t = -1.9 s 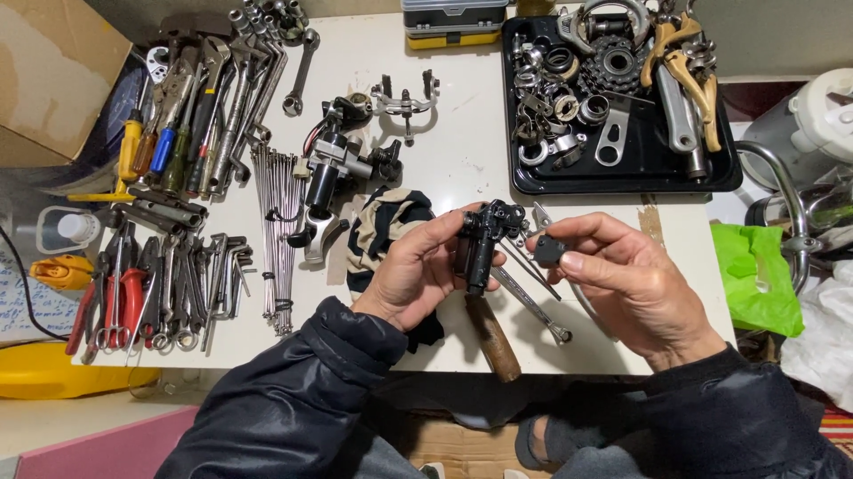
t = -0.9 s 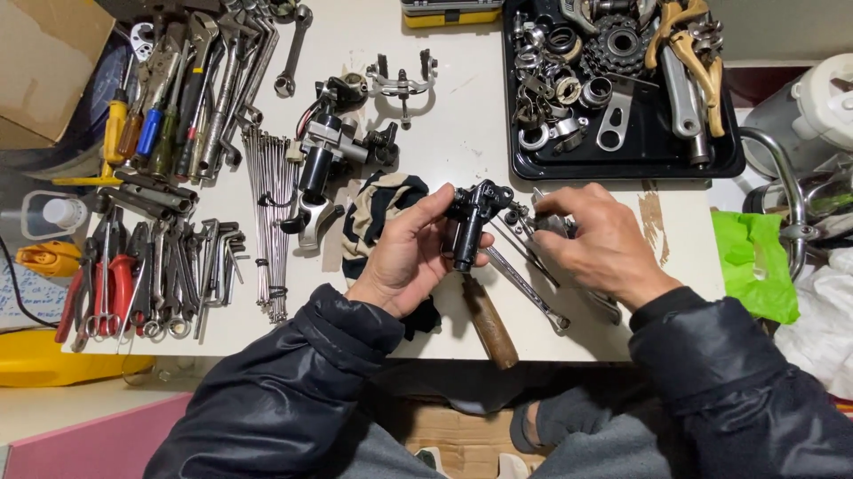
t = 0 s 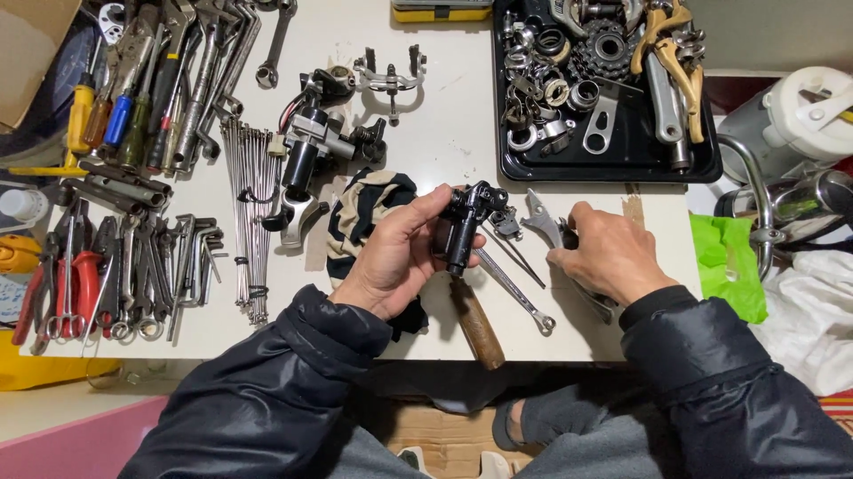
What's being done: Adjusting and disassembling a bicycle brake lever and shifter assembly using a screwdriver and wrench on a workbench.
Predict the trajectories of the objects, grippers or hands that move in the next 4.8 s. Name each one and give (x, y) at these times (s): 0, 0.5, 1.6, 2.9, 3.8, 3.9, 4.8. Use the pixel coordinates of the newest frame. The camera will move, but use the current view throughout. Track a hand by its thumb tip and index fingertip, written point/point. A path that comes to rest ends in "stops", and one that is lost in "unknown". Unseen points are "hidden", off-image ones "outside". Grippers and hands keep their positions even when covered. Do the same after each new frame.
silver brake lever: (550, 234) (550, 234) (550, 234) (586, 237) stops
bunch of dark open-end wrenches: (570, 236) (583, 245) (609, 243) hidden (635, 247) stops
thin dark metal tweezers: (518, 259) (518, 259) (518, 259) (518, 259) (508, 250) (524, 254) (579, 254)
right hand: (555, 252)/(575, 228) (558, 247)/(587, 223) (586, 246)/(614, 228) (578, 242)/(595, 222) (531, 273)/(538, 269) (543, 271)/(549, 270) (576, 249)/(584, 248)

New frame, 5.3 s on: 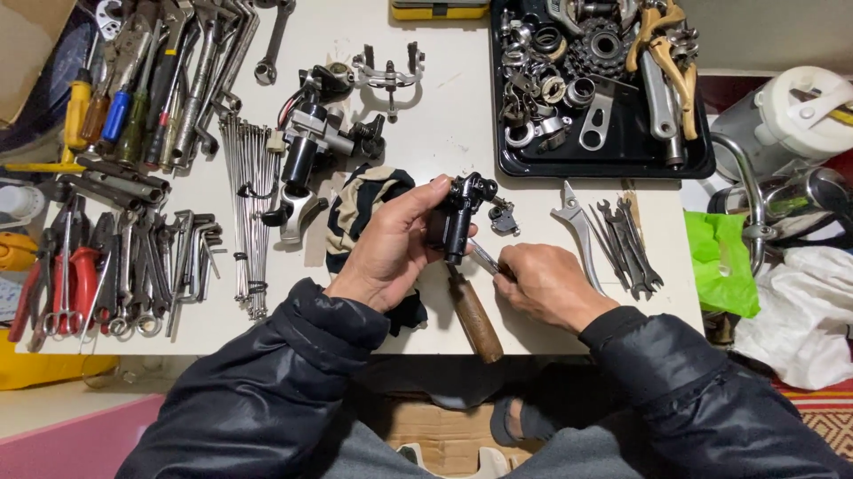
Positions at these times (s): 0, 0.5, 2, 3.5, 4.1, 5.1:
black brake master cylinder body: (458, 216) (463, 218) (444, 198) (446, 205) (449, 206) (452, 211)
silver combination wrench: (490, 265) (662, 243) hidden (619, 242) stops
wooden-handled screwdriver: (473, 317) (473, 317) (473, 317) (686, 314) (648, 308) (642, 302)
left hand: (448, 181)/(464, 192) (449, 186)/(470, 191) (426, 162)/(444, 179) (424, 167)/(440, 184) (427, 167)/(445, 185) (433, 171)/(450, 188)
right hand: (501, 280)/(509, 275) (651, 249)/(658, 250) (549, 245)/(558, 235) (674, 305)/(666, 272) (619, 287)/(635, 264) (612, 287)/(629, 257)

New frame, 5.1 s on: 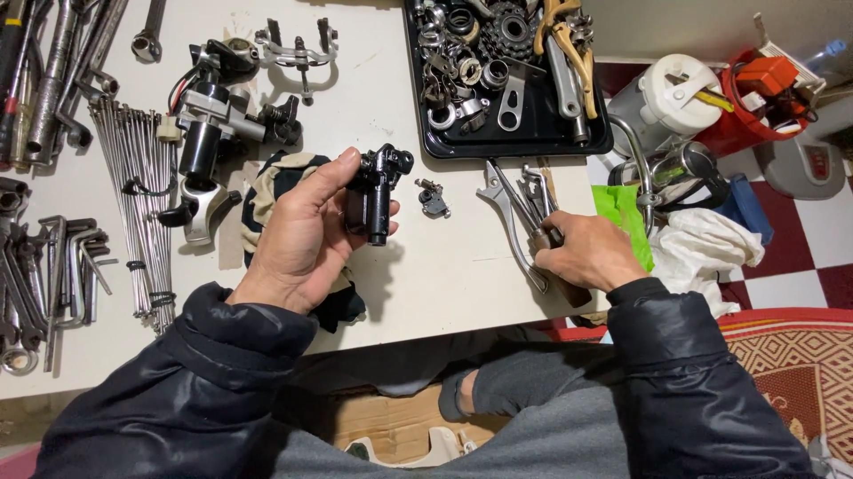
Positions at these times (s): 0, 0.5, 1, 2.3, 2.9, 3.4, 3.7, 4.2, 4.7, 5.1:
black brake master cylinder body: (376, 193) (379, 195) (379, 192) (358, 192) (325, 184) (316, 176) (326, 176) (348, 170) (358, 184) (373, 206)
wooden-handled screwdriver: (561, 266) (553, 269) (535, 270) stops
black and beige striped cloth: (273, 204) (273, 204) (273, 204) (265, 214) (351, 248) (365, 208) (355, 206) (377, 225) (363, 254) (384, 270)
left hand: (351, 151)/(372, 170) (355, 154)/(373, 170) (360, 155)/(378, 170) (325, 142)/(351, 158) (297, 132)/(296, 157) (274, 131)/(281, 147) (305, 138)/(292, 160) (367, 168)/(326, 160) (294, 121)/(351, 153) (354, 176)/(360, 197)
right hand: (535, 256)/(547, 227) (532, 264)/(546, 237) (520, 226)/(530, 214) (348, 287)/(349, 295) (388, 238)/(376, 222) (400, 219)/(382, 182) (362, 219)/(377, 173) (381, 215)/(376, 178) (384, 210)/(383, 197) (418, 210)/(417, 203)

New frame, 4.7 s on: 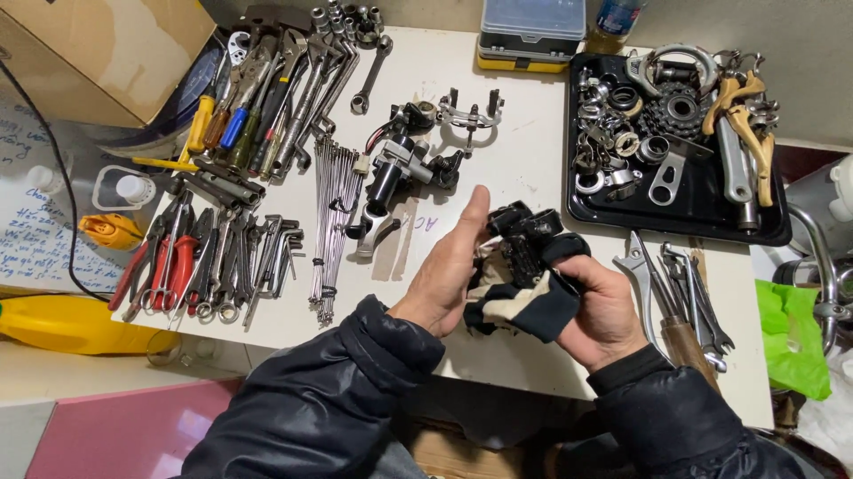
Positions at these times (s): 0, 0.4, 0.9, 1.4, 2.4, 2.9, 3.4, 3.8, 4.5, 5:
black brake master cylinder body: (522, 237) (525, 257) (506, 266) (505, 250) (529, 222) (531, 231) (524, 217) (537, 230) (494, 198) (462, 181)
black and beige striped cloth: (529, 298) (526, 316) (523, 307) (530, 293) (530, 278) (529, 285) (534, 290) (539, 295) (525, 259) (526, 277)
left hand: (494, 183)/(513, 208) (527, 231)/(520, 248) (517, 225)/(500, 263) (502, 203)/(512, 244) (499, 206)/(502, 242) (507, 213)/(512, 244) (492, 201)/(521, 219) (501, 214)/(528, 232) (464, 191)/(494, 194) (433, 174)/(457, 201)
right hand: (541, 263)/(542, 252) (560, 268)/(560, 261) (540, 263)/(545, 252) (556, 247)/(549, 234) (556, 249)/(541, 226) (564, 247)/(552, 229) (547, 255)/(548, 239) (574, 241)/(546, 232) (524, 275)/(537, 281) (548, 249)/(542, 234)

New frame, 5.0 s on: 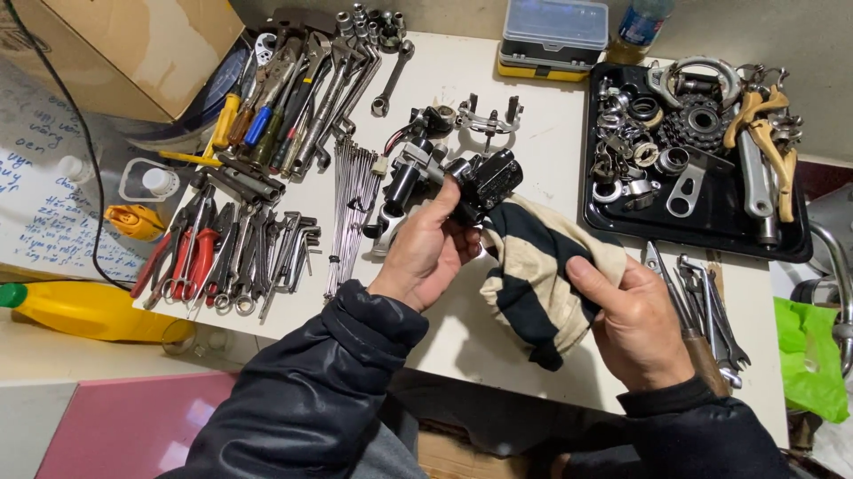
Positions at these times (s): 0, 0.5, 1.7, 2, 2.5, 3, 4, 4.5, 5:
black brake master cylinder body: (482, 182) (460, 158) (505, 207) (502, 198) (502, 193) (502, 193) (550, 246) (560, 248) (572, 236)
black and beige striped cloth: (545, 278) (532, 254) (517, 294) (505, 295) (489, 298) (497, 307) (527, 286) (528, 290) (516, 275)
left hand: (454, 174)/(476, 202) (424, 158)/(451, 171) (469, 190)/(493, 206) (466, 185)/(495, 201) (462, 185)/(492, 202) (462, 181)/(495, 194) (521, 237)/(529, 255) (533, 233)/(537, 257) (520, 249)/(518, 214)
right hand: (566, 252)/(561, 238) (566, 265)/(564, 257) (555, 277)/(548, 262) (534, 293)/(525, 288) (535, 270)/(565, 236) (544, 273)/(538, 272) (522, 297)/(592, 210) (532, 285)/(594, 227) (577, 277)/(595, 219)

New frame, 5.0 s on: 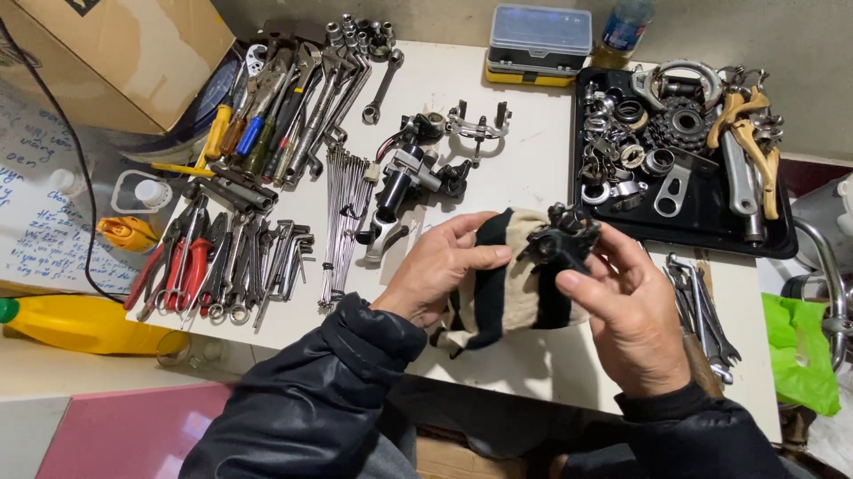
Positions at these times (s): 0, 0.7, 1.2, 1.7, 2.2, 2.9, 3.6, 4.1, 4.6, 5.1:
black brake master cylinder body: (560, 239) (532, 262) (532, 269) (521, 278) (523, 273) (530, 270) (519, 285) (494, 260) (516, 262) (522, 266)
black and beige striped cloth: (507, 279) (474, 295) (496, 308) (499, 324) (489, 295) (477, 302) (498, 320) (499, 310) (515, 317) (519, 323)
left hand: (509, 254)/(507, 219) (490, 240)/(493, 226) (497, 227)/(528, 223) (507, 231)/(524, 222) (484, 220)/(504, 219) (493, 233)/(508, 235) (515, 226)/(540, 267) (496, 214)/(513, 235) (525, 216)/(539, 241) (531, 225)/(544, 251)
right hand: (565, 280)/(583, 223) (526, 308)/(555, 232) (524, 310)/(549, 235) (518, 326)/(537, 243) (518, 319)/(542, 239) (515, 316)/(542, 239) (509, 325)/(526, 241) (624, 301)/(639, 251) (699, 369)/(716, 360) (680, 361)/(704, 343)

